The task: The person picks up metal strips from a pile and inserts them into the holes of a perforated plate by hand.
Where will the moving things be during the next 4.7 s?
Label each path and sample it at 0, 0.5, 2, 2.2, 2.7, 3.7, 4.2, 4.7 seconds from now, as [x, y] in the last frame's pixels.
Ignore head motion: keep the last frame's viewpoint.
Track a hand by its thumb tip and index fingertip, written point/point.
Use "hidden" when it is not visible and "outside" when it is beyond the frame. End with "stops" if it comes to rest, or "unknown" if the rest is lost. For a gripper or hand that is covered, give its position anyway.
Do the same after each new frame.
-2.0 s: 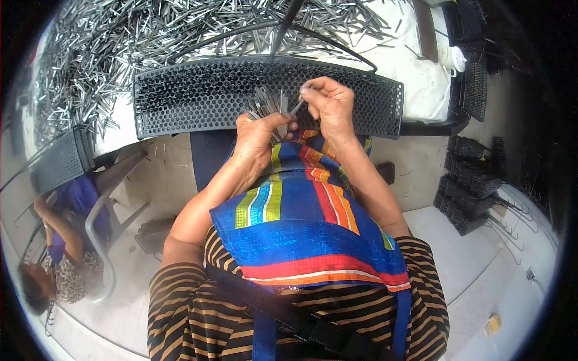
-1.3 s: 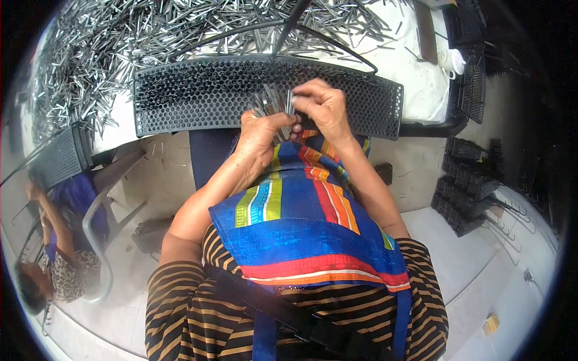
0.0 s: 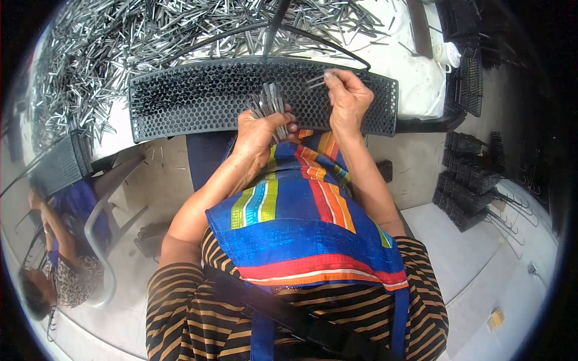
bundle of metal strips: [272, 105] [274, 104] [283, 107] [282, 108] [281, 106] [286, 108] [292, 113] [291, 110]
left hand: [289, 117]/[289, 110] [289, 116]/[291, 112] [298, 121]/[301, 115] [297, 121]/[301, 115] [295, 119]/[297, 113] [301, 120]/[304, 115] [306, 128]/[309, 123] [304, 123]/[307, 119]
right hand: [325, 77]/[326, 74] [310, 78]/[312, 75] [304, 99]/[303, 95] [301, 105]/[301, 103] [337, 76]/[340, 74] [311, 100]/[312, 95] [309, 103]/[310, 101] [350, 80]/[352, 78]

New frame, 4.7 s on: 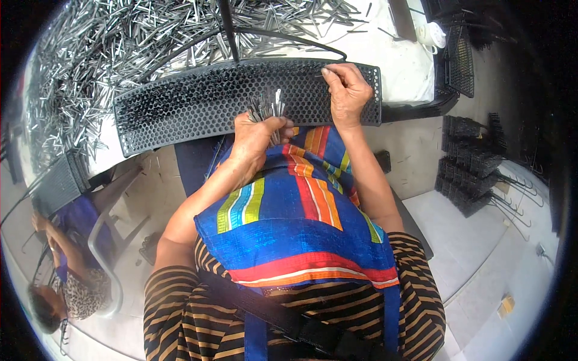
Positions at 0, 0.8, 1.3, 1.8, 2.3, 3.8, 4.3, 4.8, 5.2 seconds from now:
bundle of metal strips: [268, 109] [269, 110] [274, 107] [276, 106] [277, 106] [273, 111] [238, 120] [235, 115] [234, 115]
left hand: [283, 121]/[285, 116] [284, 121]/[287, 118] [286, 117]/[289, 113] [295, 116]/[297, 112] [291, 116]/[294, 113] [289, 118]/[290, 113] [255, 124]/[255, 119] [250, 121]/[250, 115] [253, 118]/[255, 113]
right hand: [326, 71]/[328, 69] [317, 68]/[319, 66] [316, 74]/[315, 69] [294, 106]/[293, 105] [333, 71]/[334, 67] [303, 94]/[302, 88] [268, 76]/[270, 74] [250, 79]/[248, 75] [263, 87]/[264, 85]

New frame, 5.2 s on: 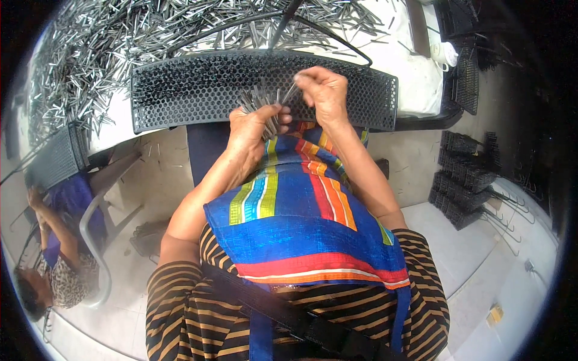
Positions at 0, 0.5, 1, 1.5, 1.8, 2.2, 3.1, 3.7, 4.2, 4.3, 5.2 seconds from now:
bundle of metal strips: [262, 103] [268, 103] [269, 101] [272, 102] [273, 100] [274, 99] [283, 100] [282, 100] [287, 102] [286, 101] [275, 128]
left hand: [280, 109]/[282, 104] [283, 110]/[285, 106] [285, 109]/[285, 105] [288, 110]/[289, 103] [289, 110]/[291, 105] [289, 107]/[293, 105] [297, 109]/[301, 105] [299, 109]/[301, 104] [303, 110]/[306, 106] [302, 111]/[306, 106] [287, 140]/[290, 134]
right hand: [295, 80]/[295, 78] [299, 64]/[301, 60] [293, 69]/[295, 65] [303, 77]/[304, 75] [308, 64]/[310, 61] [308, 76]/[310, 70] [312, 73]/[313, 69] [319, 85]/[320, 84] [306, 93]/[306, 91] [304, 97]/[304, 94] [329, 69]/[331, 67]

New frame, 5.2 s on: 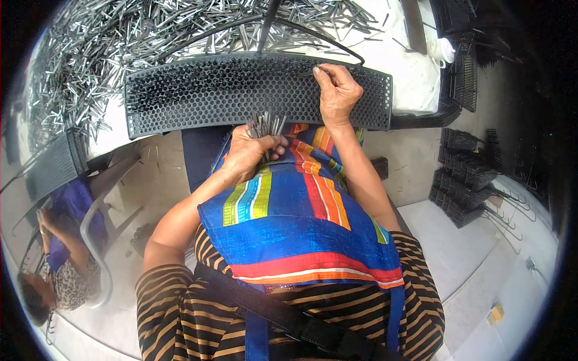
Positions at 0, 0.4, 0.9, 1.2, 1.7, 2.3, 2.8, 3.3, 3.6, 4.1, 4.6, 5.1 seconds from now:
bundle of metal strips: [266, 130] [272, 117] [277, 107] [277, 105] [281, 104] [282, 103] [285, 102] [287, 102] stops
left hand: [279, 141]/[281, 136] [286, 128]/[289, 124] [291, 117]/[292, 111] [291, 114]/[292, 107] [296, 114]/[299, 108] [297, 112]/[299, 106] [301, 110]/[305, 106] stops
right hand: [319, 69]/[321, 67] [309, 74]/[311, 71] [306, 72]/[307, 68] [299, 74]/[298, 69] [312, 85]/[314, 82] [318, 74]/[321, 72] [300, 100]/[299, 99] [303, 101]/[302, 99] [308, 99]/[308, 94] [329, 86]/[330, 84] [331, 73]/[333, 71] [324, 76]/[325, 71]

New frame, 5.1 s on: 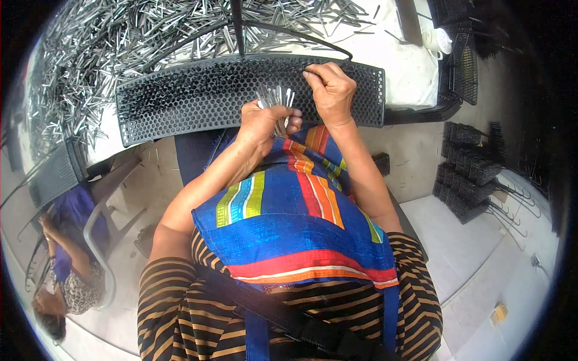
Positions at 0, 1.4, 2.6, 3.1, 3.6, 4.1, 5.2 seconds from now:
bundle of metal strips: [276, 101] [284, 99] [282, 117] [270, 128] [268, 121] [265, 112] [238, 109]
left hand: [291, 110]/[291, 106] [297, 108]/[299, 104] [293, 130]/[297, 122] [281, 140]/[286, 130] [281, 130]/[282, 122] [279, 120]/[282, 115] [254, 116]/[253, 108]
right hand: [309, 73]/[311, 68] [316, 76]/[317, 71] [334, 71]/[337, 68] [331, 72]/[335, 69] [327, 74]/[332, 71] [297, 97]/[296, 94] [256, 75]/[256, 70]

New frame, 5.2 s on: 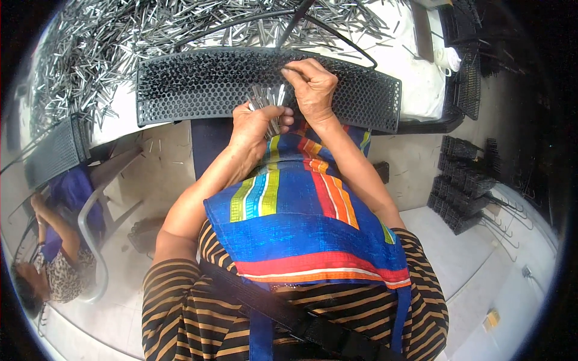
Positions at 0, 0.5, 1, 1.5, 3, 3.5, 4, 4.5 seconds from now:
bundle of metal strips: [267, 101] [268, 102] [270, 115] [277, 124] [273, 101] [279, 99] stops
left hand: [283, 110]/[282, 102] [285, 108]/[284, 101] [287, 124]/[289, 118] [286, 136]/[290, 128] [289, 109]/[289, 102] [292, 107]/[293, 101] stops
right hand: [288, 70]/[290, 65] [285, 85]/[285, 84] [306, 67]/[309, 64] [295, 74]/[299, 70] [312, 78]/[315, 75] [303, 75]/[302, 68] [304, 92]/[308, 83] [320, 82]/[320, 79]

